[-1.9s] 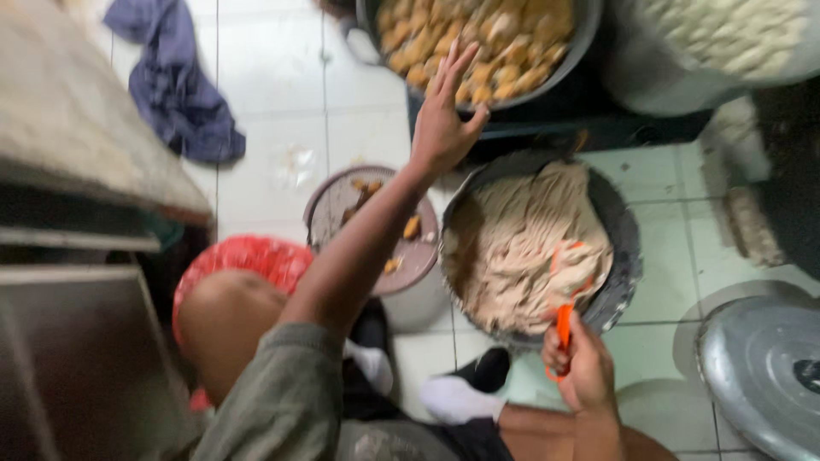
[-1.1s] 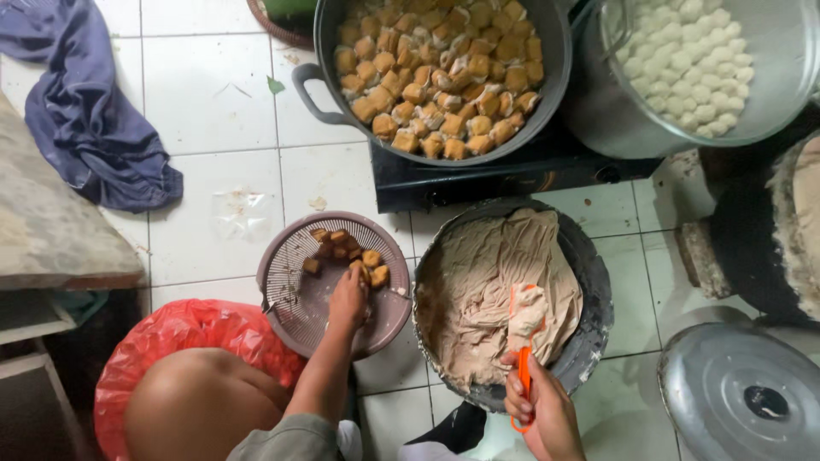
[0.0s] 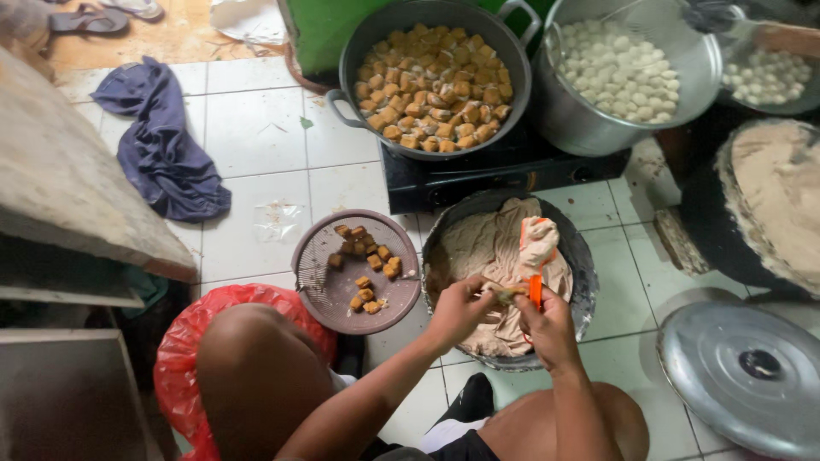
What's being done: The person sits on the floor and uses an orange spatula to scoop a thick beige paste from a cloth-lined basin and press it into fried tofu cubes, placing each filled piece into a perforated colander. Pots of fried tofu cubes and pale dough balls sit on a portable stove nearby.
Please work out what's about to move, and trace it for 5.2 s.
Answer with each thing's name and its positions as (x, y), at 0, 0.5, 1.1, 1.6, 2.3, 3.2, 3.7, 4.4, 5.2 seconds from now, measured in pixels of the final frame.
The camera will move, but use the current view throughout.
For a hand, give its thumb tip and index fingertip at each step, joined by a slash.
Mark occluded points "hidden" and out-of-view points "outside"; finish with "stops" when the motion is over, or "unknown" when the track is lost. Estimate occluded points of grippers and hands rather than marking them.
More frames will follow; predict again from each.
orange spatula: (536, 271) (540, 280) (540, 284) (553, 280) (517, 285) (473, 289) (528, 281) (524, 283) (521, 280)
fried tofu cube: (504, 295) (503, 286) (518, 271) (460, 246) hidden hidden hidden hidden hidden
fried tofu cube: hidden hidden hidden hidden hidden hidden (388, 275) (483, 303) (496, 294)
left hand: (493, 293)/(498, 293) (492, 280)/(489, 283) (506, 290)/(498, 249) (468, 265)/(456, 237) (403, 273)/(377, 257) (346, 280)/(339, 254) (392, 277)/(382, 271) (494, 315)/(478, 298) (493, 315)/(489, 296)
right hand: (518, 297)/(514, 293) (527, 298)/(520, 301) (541, 300)/(531, 294) (551, 300)/(556, 297) (527, 306)/(520, 303) (478, 299)/(470, 293) (530, 295)/(519, 296) (500, 312)/(499, 298) (496, 304)/(499, 296)

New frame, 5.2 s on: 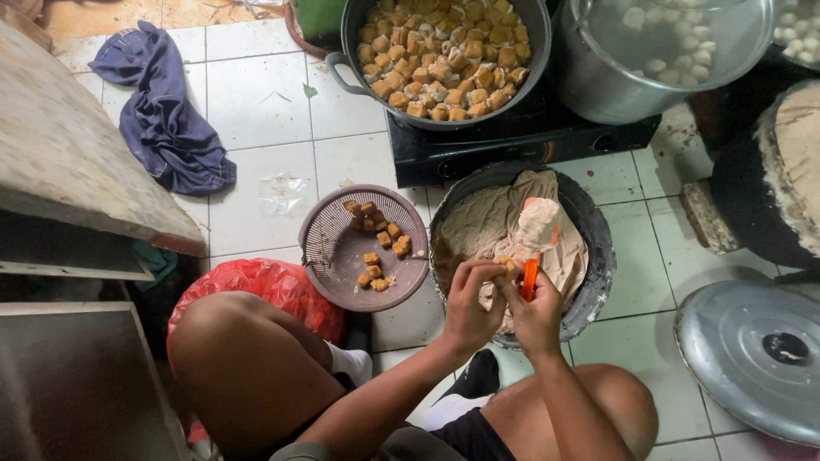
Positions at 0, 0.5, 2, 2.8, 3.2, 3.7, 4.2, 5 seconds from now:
orange spatula: (533, 255) (530, 255) (531, 252) (557, 262) (577, 278) (577, 281) (540, 275) (540, 251)
fried tofu cube: (506, 269) (504, 270) (481, 233) (452, 115) hidden hidden hidden hidden
fried tofu cube: hidden hidden hidden hidden (401, 248) (404, 251) (422, 233) (498, 278)
left hand: (502, 290)/(499, 271) (496, 271)/(490, 261) (486, 256)/(480, 236) (455, 129)/(423, 114) (358, 201)/(352, 190) (408, 262)/(407, 246) (425, 238)/(420, 231) (503, 267)/(504, 271)
right hand: (506, 279)/(509, 271) (507, 280)/(509, 271) (531, 267)/(536, 258) (561, 277)/(549, 275) (589, 288)/(563, 286) (578, 293)/(561, 290) (526, 288)/(521, 299) (517, 274)/(517, 280)

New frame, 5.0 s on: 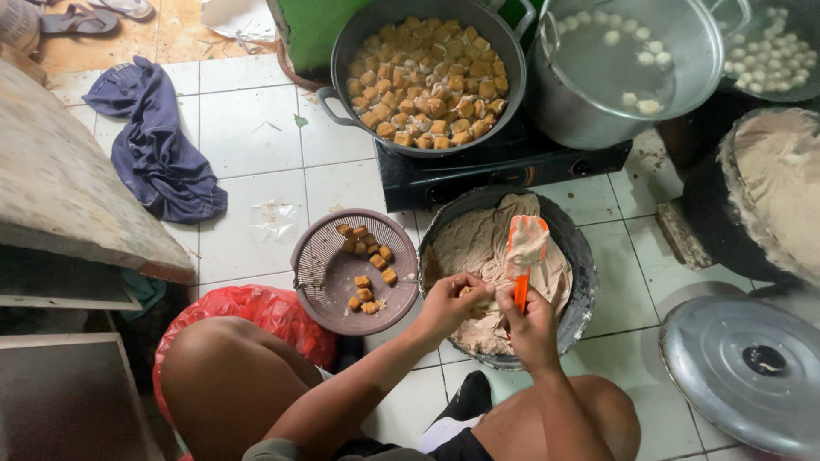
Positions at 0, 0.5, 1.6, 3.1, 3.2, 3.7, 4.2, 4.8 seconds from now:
orange spatula: (523, 271) (501, 269) (541, 267) (511, 298) (523, 304) (520, 295) (519, 274) (513, 258)
fried tofu cube: (483, 298) (493, 272) (435, 178) hidden hidden hidden hidden hidden
fried tofu cube: hidden hidden hidden hidden hidden hidden (417, 254) (477, 276)
left hand: (488, 288)/(489, 292) (488, 269)/(478, 236) (446, 179)/(431, 175) (353, 254)/(347, 249) (355, 264)/(348, 254) (367, 247)/(360, 243) (415, 260)/(410, 251) (471, 282)/(473, 272)
right hand: (502, 294)/(502, 300) (514, 289)/(498, 286) (543, 284)/(537, 283) (518, 315)/(510, 306) (527, 318)/(517, 311) (515, 313)/(512, 306) (491, 299)/(495, 291) (487, 279)/(488, 276)

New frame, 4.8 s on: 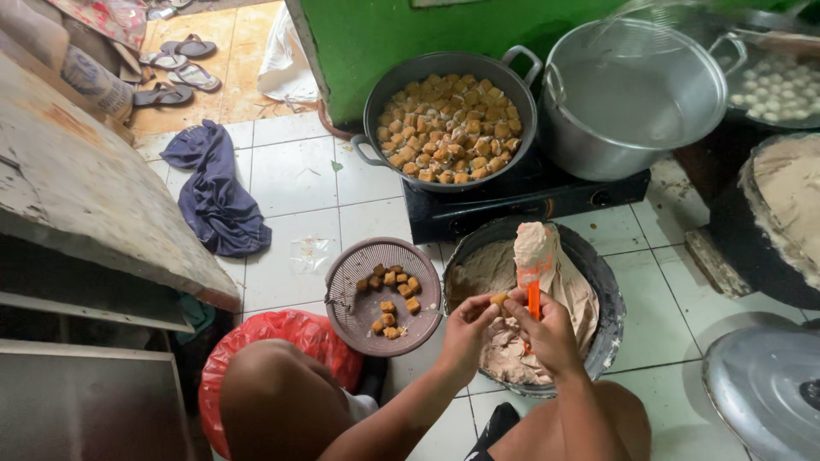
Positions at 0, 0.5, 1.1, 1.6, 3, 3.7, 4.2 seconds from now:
orange spatula: (533, 283) (568, 299) (572, 297) (538, 303) (557, 304) (583, 336) (577, 337)
fried tofu cube: (500, 301) (521, 314) (529, 318) (513, 281) (466, 291) hidden hidden
left hand: (494, 307)/(496, 298) (517, 315)/(524, 301) (516, 316)/(523, 320) (506, 296)/(511, 275) (477, 295)/(466, 280) (390, 306)/(377, 283) (408, 328)/(413, 315)
right hand: (509, 304)/(510, 302) (534, 326)/(541, 312) (544, 319)/(546, 313) (547, 319)/(530, 328) (562, 325)/(544, 331) (597, 341)/(568, 349) (587, 344)/(561, 350)

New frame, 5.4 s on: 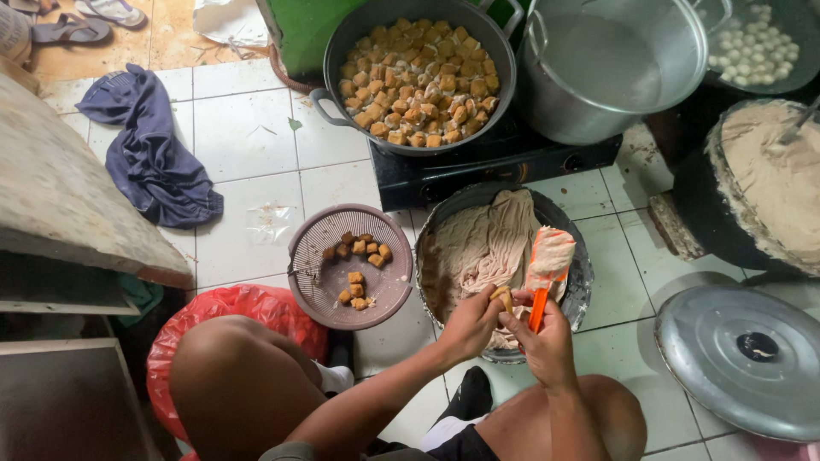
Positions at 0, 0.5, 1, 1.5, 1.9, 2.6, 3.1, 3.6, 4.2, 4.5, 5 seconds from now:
orange spatula: (542, 287) (547, 285) (532, 300) (524, 297) (521, 298) (526, 291) (499, 326) (460, 332) (509, 341) (540, 327) (584, 286)
fried tofu cube: (502, 297) (503, 304) (491, 288) (498, 281) (475, 269) (417, 141) hidden hidden hidden hidden hidden
left hand: (498, 299)/(502, 300) (499, 309)/(507, 304) (487, 288)/(486, 294) (498, 303)/(505, 269) (484, 284)/(482, 268) (437, 150)/(428, 149) (347, 287)/(337, 276) (362, 308)/(349, 289) (362, 291)/(362, 274) (379, 301)/(372, 296) (376, 258)/(374, 258)
right hand: (510, 313)/(518, 298) (522, 309)/(522, 312) (528, 314)/(513, 324) (531, 311)/(519, 310) (525, 317)/(532, 312) (531, 310)/(528, 311) (507, 340)/(502, 331) (463, 334)/(465, 333) (518, 353)/(508, 350) (548, 343)/(538, 336) (592, 308)/(584, 316)

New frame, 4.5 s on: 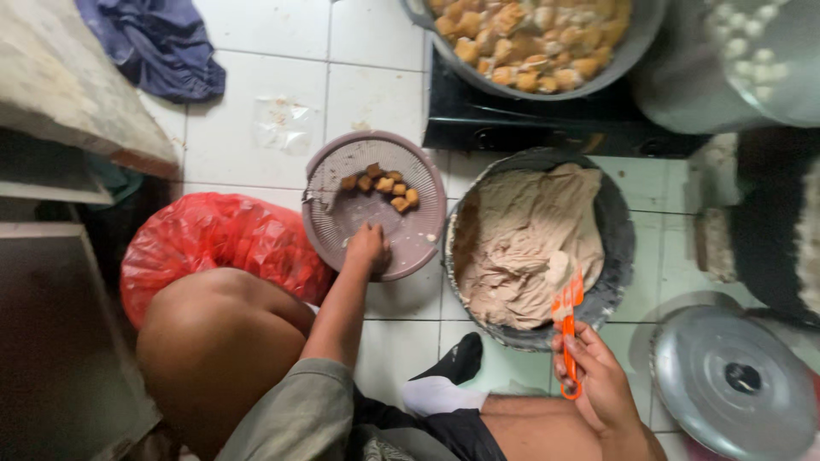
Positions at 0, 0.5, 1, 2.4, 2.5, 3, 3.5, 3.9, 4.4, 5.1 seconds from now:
orange spatula: (566, 320) (651, 309) (693, 318) (665, 323) (677, 321) (671, 331) (665, 342) (652, 306) (484, 277) (527, 305)
fried tofu cube: hidden (398, 203) (655, 323) (639, 286) (650, 289) (608, 244) (613, 153) (706, 60) hidden hidden
left hand: (390, 236)/(382, 228) (403, 194)/(399, 192) (640, 317)/(643, 313) (619, 284)/(631, 254) (629, 295)/(646, 252) (608, 262)/(604, 234) (629, 160)/(608, 148) (683, 85)/(664, 61) (381, 220)/(372, 205) (370, 241)/(368, 237)
right hand: (571, 340)/(560, 328) (652, 336)/(637, 338) (638, 325)/(644, 332) (671, 344)/(657, 327) (679, 344)/(673, 329) (671, 360)/(684, 347) (663, 367)/(659, 351) (653, 324)/(644, 313) (501, 289)/(494, 281) (531, 317)/(520, 309)

